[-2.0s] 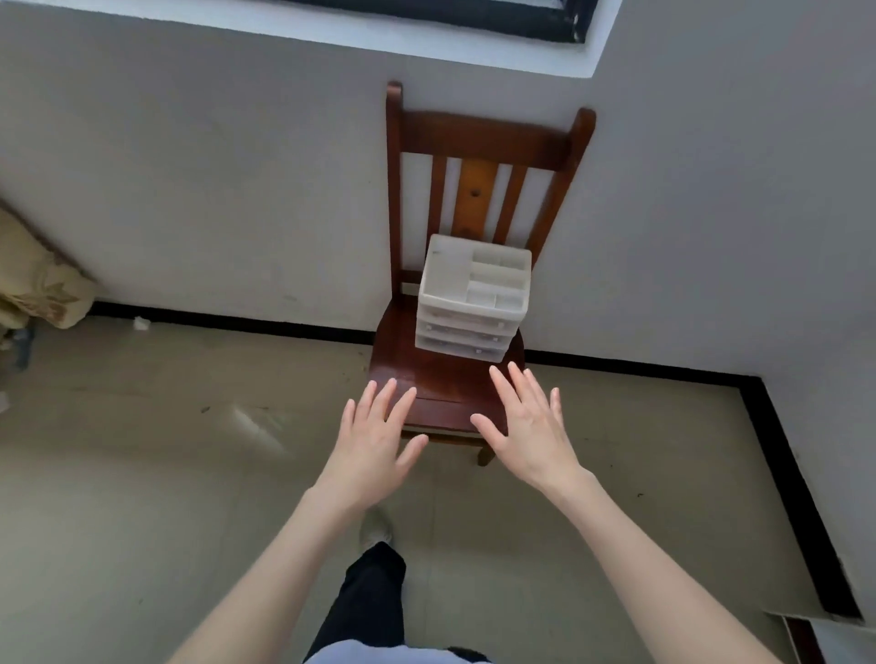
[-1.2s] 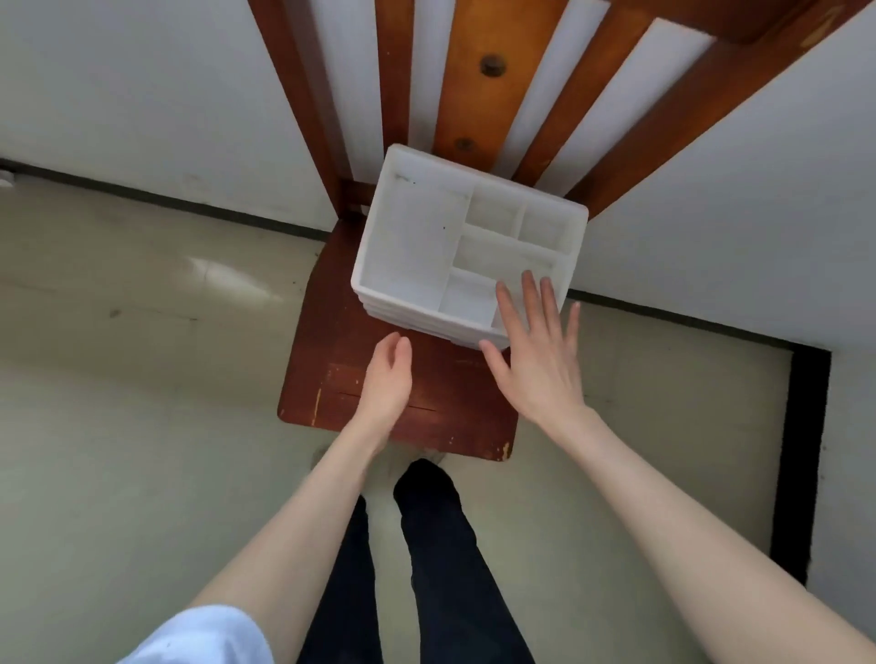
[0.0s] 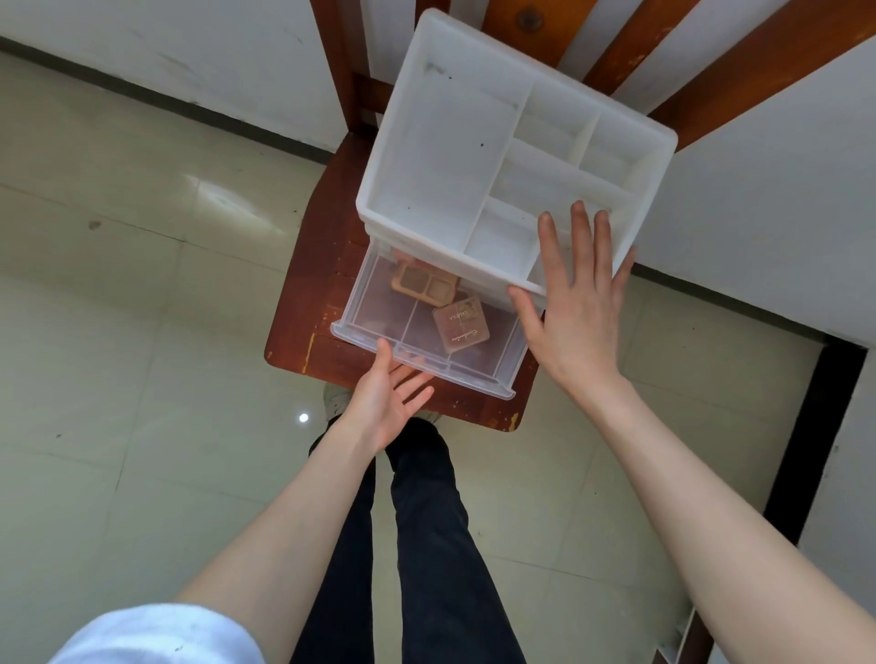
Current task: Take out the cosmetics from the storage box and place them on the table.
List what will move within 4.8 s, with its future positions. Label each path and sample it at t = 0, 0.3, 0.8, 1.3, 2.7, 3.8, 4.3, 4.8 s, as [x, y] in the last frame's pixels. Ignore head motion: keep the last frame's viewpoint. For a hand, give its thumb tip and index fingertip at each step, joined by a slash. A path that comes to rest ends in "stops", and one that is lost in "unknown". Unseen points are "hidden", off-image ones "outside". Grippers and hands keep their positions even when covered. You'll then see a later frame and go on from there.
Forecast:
clear plastic drawer: [435, 322] [437, 323] [437, 323] [437, 323] [440, 312] [446, 288] [446, 288] hidden
tan contour palette: [424, 282] [424, 282] [430, 285] [452, 296] [356, 314] [433, 453] outside outside
small pink blush case: hidden hidden [402, 260] [420, 276] [311, 309] [429, 395] outside outside
square pink eyeshadow case with script: [461, 324] [461, 324] [458, 323] [452, 331] [555, 393] [629, 558] outside outside
left hand: [389, 340]/[412, 350] [402, 367]/[414, 377] [412, 308]/[400, 257] [399, 298]/[401, 271] [326, 321]/[349, 302] [419, 413]/[426, 415] outside outside
right hand: [516, 281]/[547, 214] [536, 287]/[559, 240] [463, 321]/[483, 296] [464, 331]/[467, 335] [544, 388]/[541, 374] [652, 567]/[641, 543] outside outside

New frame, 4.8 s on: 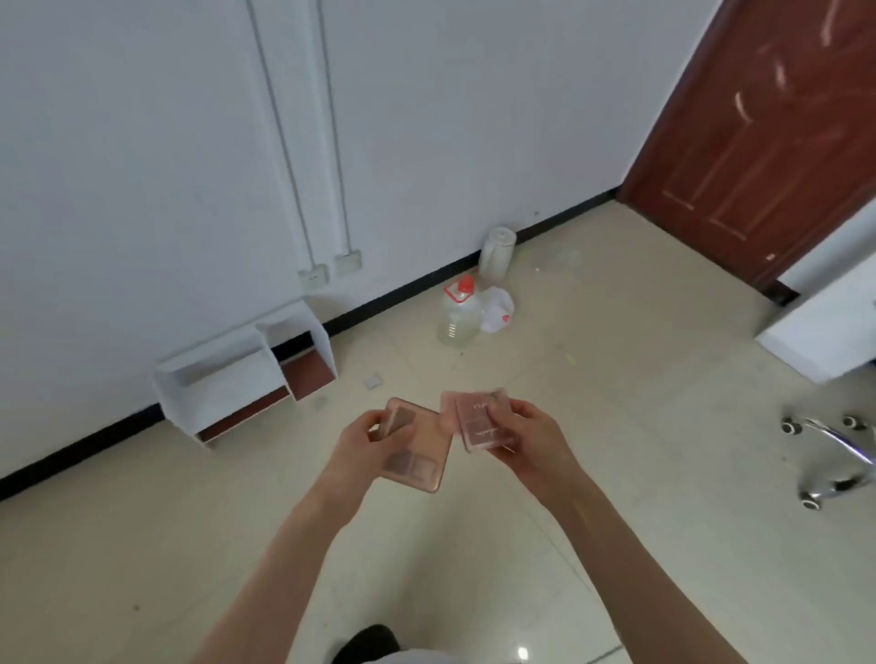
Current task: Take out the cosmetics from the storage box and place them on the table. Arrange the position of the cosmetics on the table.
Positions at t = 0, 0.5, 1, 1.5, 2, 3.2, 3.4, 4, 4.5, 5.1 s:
tan contour palette: [413, 445] [578, 307] [746, 249] outside outside outside outside outside outside outside
small pink blush case: [450, 412] [650, 305] [817, 263] outside outside outside outside outside outside outside
square pink eyeshadow case with script: [485, 420] [670, 322] [832, 282] outside outside outside outside outside outside outside
left hand: [413, 432]/[409, 422] [568, 291]/[573, 297] [739, 236]/[744, 241] outside outside outside outside outside outside outside
right hand: [486, 409]/[483, 405] [672, 318]/[663, 316] [836, 282]/[826, 281] outside outside outside outside outside outside outside

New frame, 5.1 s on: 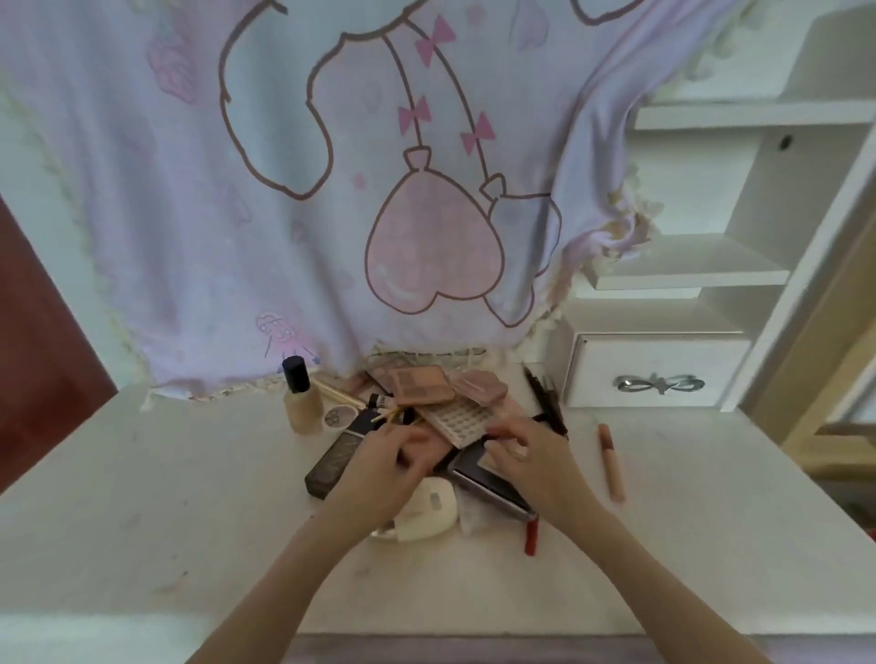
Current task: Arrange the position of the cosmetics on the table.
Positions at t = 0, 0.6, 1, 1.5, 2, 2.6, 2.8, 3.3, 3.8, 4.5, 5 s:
cream oval bottle with shiny cap: [420, 511] [418, 513] [411, 462] [418, 492] [423, 453] [442, 479] [462, 486] [476, 471] [491, 477] [546, 393] [533, 389]
left hand: [434, 448]/[432, 427] [415, 539]/[415, 503] [392, 435]/[396, 428] [393, 421]/[390, 443] [392, 391]/[397, 338] [444, 423]/[452, 401] [449, 452]/[478, 433] [491, 416]/[500, 407] [495, 439]/[498, 422] [443, 450]/[441, 418] [423, 446]/[421, 419]
right hand: [487, 437]/[482, 423] [424, 531]/[432, 498] [403, 491]/[398, 465] [412, 488]/[384, 496] [402, 491]/[421, 450] [435, 501]/[432, 479] [461, 500]/[447, 476] [478, 492]/[466, 463] [494, 491]/[477, 457] [528, 411]/[542, 392] [522, 398]/[538, 384]

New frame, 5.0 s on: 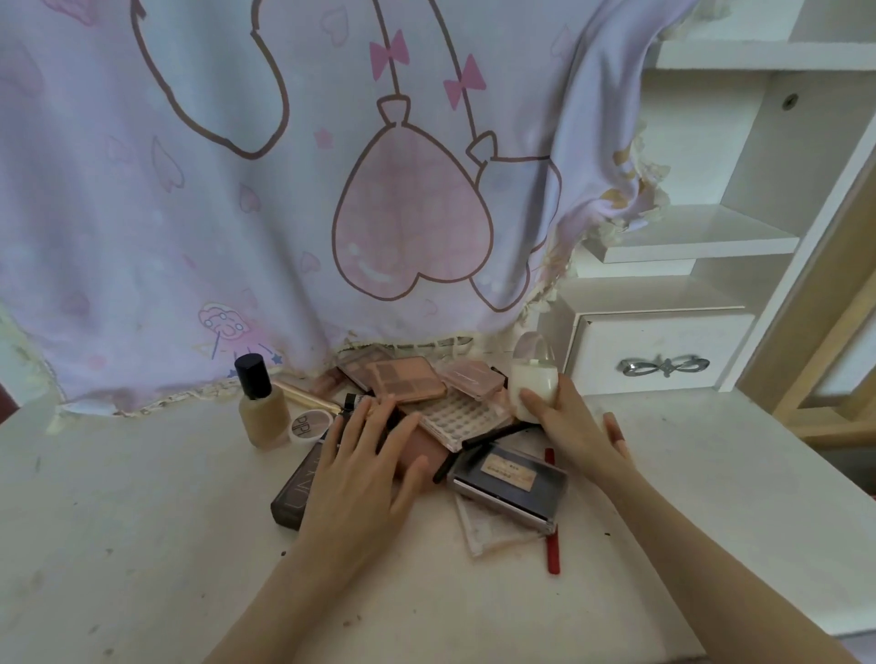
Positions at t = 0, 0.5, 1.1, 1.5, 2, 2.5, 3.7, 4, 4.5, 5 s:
cream oval bottle with shiny cap: [532, 378] [523, 337] [518, 348] stops
clear false eyelash case: [463, 418] [463, 418] [463, 418] [463, 418] [465, 417] [445, 411] [445, 284] [498, 320] [581, 227] [698, 91]
left hand: [417, 452]/[410, 420] [423, 421]/[418, 393] [417, 425]/[416, 397] [419, 426]/[416, 400] [431, 447]/[443, 431] [395, 425]/[405, 406] [511, 325]/[410, 244] [531, 343]/[471, 255] [617, 215]/[662, 159] [692, 105]/[827, 38]
right hand: [521, 388]/[535, 372] [517, 354]/[524, 343] [526, 368]/[529, 355] [522, 378]/[532, 363] [488, 401]/[493, 403] [483, 404]/[474, 408] [465, 406]/[474, 351] [556, 284]/[502, 278] [604, 153]/[561, 150] [682, 43]/outside

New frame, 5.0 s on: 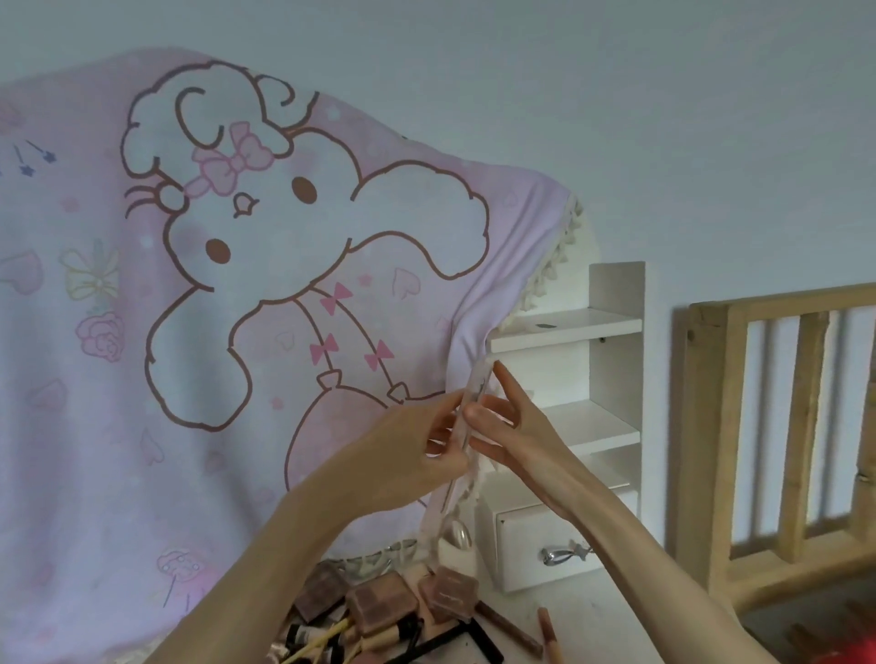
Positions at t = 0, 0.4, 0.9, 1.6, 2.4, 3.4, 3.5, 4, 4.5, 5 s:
clear false eyelash case: [458, 445] [490, 408] [562, 482] [622, 644] [625, 630] [635, 615] stops
left hand: [470, 435]/[507, 423] [504, 400]/[534, 355] [555, 419]/[566, 400] [580, 531]/[603, 503] [584, 558]/[605, 518] outside outside outside outside/[306, 621] outside/[201, 655]
right hand: [455, 409]/[476, 353] [507, 372]/[529, 318] [610, 455]/[569, 444] outside/[700, 652] [685, 656]/[693, 588] outside/[456, 653] outside/[447, 655] outside/[440, 645] [297, 641]/[281, 657] outside

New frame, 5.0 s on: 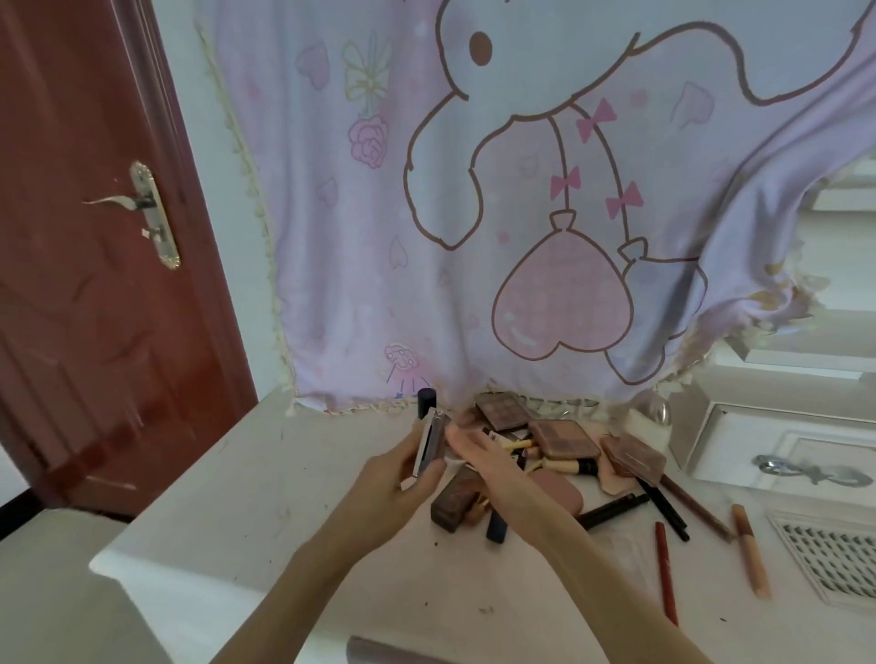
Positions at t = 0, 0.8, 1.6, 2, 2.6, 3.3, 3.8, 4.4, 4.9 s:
black mirrored powder compact: [431, 444] [406, 435] [321, 434] [305, 429] [311, 396] [317, 389] [320, 387] [308, 384] [308, 384]
left hand: [446, 459]/[452, 415] [414, 450]/[428, 389] [319, 390]/[331, 389] [309, 387]/[318, 389] [318, 362]/[323, 359] [282, 381]/[316, 356] [295, 380]/[320, 354] [308, 456]/[318, 442] [380, 496]/[388, 456]
right hand: [443, 427]/[430, 431] [427, 388]/[380, 417] [350, 415]/[325, 431] [321, 449]/[327, 431] [312, 409]/[341, 385] [313, 400]/[338, 379] [308, 403]/[334, 399] [347, 456]/[348, 430] [442, 433]/[450, 419]

